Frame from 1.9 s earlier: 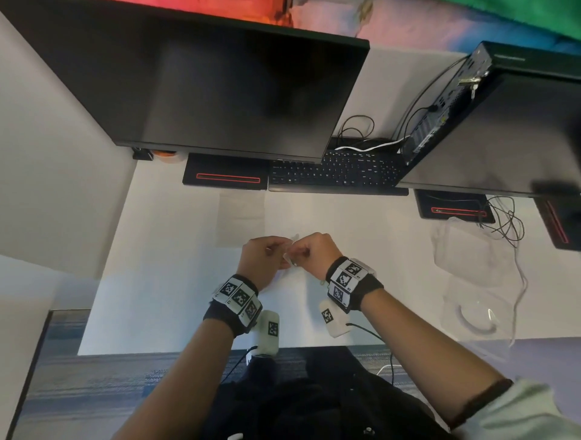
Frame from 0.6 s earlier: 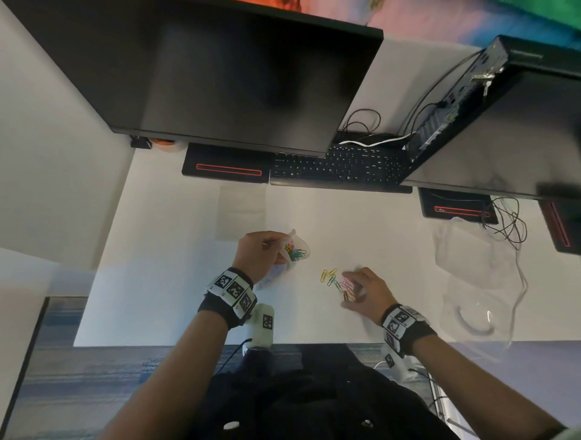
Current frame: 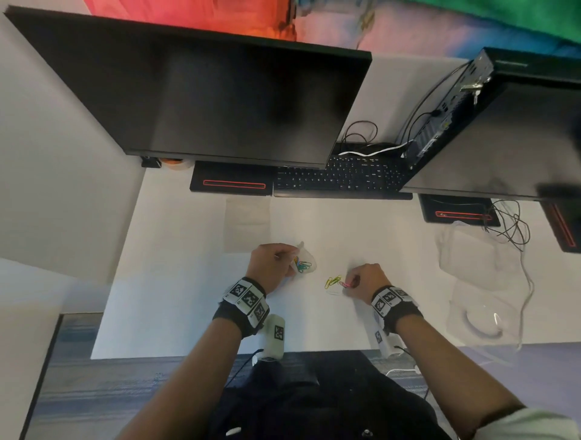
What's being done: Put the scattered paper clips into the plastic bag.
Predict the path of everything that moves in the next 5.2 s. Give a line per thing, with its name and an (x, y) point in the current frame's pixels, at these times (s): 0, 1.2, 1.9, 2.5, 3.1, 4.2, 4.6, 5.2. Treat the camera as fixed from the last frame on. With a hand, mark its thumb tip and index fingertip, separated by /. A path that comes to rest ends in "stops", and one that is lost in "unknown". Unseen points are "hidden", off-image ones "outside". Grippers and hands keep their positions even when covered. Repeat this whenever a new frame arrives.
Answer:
clear plastic bag with paper clips: (303, 262) (318, 257) (310, 265) (318, 275) (330, 272) (338, 265) (336, 266) (341, 270)
colored paper clips: (336, 282) (335, 283) (335, 283) (335, 283) (335, 283) (335, 283) (366, 294) hidden
left hand: (293, 252)/(299, 254) (297, 253)/(309, 250) (290, 261)/(298, 256) (296, 269)/(305, 264) (313, 263)/(319, 261) (324, 255)/(326, 253) (320, 259)/(324, 255) (326, 259)/(332, 257)
right hand: (348, 292)/(349, 291) (338, 267)/(326, 250) (394, 309)/(361, 302) (367, 292)/(359, 293) (339, 265)/(339, 259) (377, 283)/(372, 286) (368, 293)/(365, 292) (371, 298)/(373, 296)

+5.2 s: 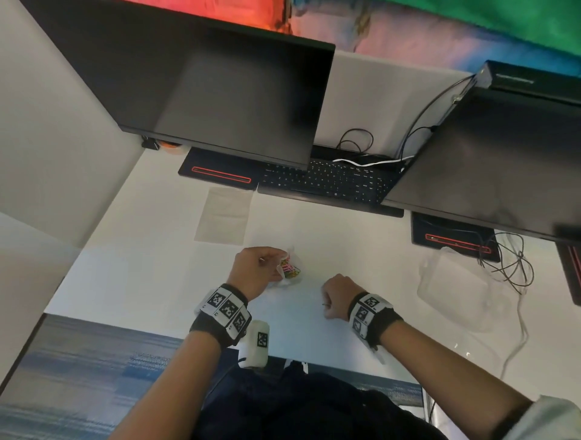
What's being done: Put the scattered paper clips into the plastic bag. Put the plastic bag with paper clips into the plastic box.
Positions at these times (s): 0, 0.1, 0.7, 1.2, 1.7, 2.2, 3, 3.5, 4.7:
clear plastic bag with paper clips: (289, 269) (287, 269) (296, 274) (309, 271) (307, 256) (313, 252) stops
empty clear plastic bag: (224, 216) (224, 216) (224, 216) (224, 216) (224, 216) (227, 214) (347, 216) (372, 271) hidden
clear plastic box: (460, 289) (460, 289) (460, 289) (460, 289) (460, 289) (453, 280) (363, 270) (372, 269) (372, 269)
clear plastic lid with handle: (472, 356) (472, 356) (472, 356) (472, 356) (472, 356) (472, 356) (472, 356) (455, 352) (382, 262)
left hand: (280, 257)/(286, 256) (279, 257)/(285, 257) (284, 254)/(294, 257) (318, 244)/(317, 245) (286, 227)/(283, 231) (240, 234)/(239, 228) (330, 211)/(340, 209) (360, 285)/(363, 285) (335, 245)/(342, 242)
right hand: (330, 310)/(331, 308) (329, 309)/(330, 306) (308, 263)/(299, 246) (316, 250)/(315, 255) (330, 237)/(328, 244) (411, 268)/(438, 257) (388, 291)/(385, 283) (433, 354)/(486, 352) (406, 266)/(421, 252)

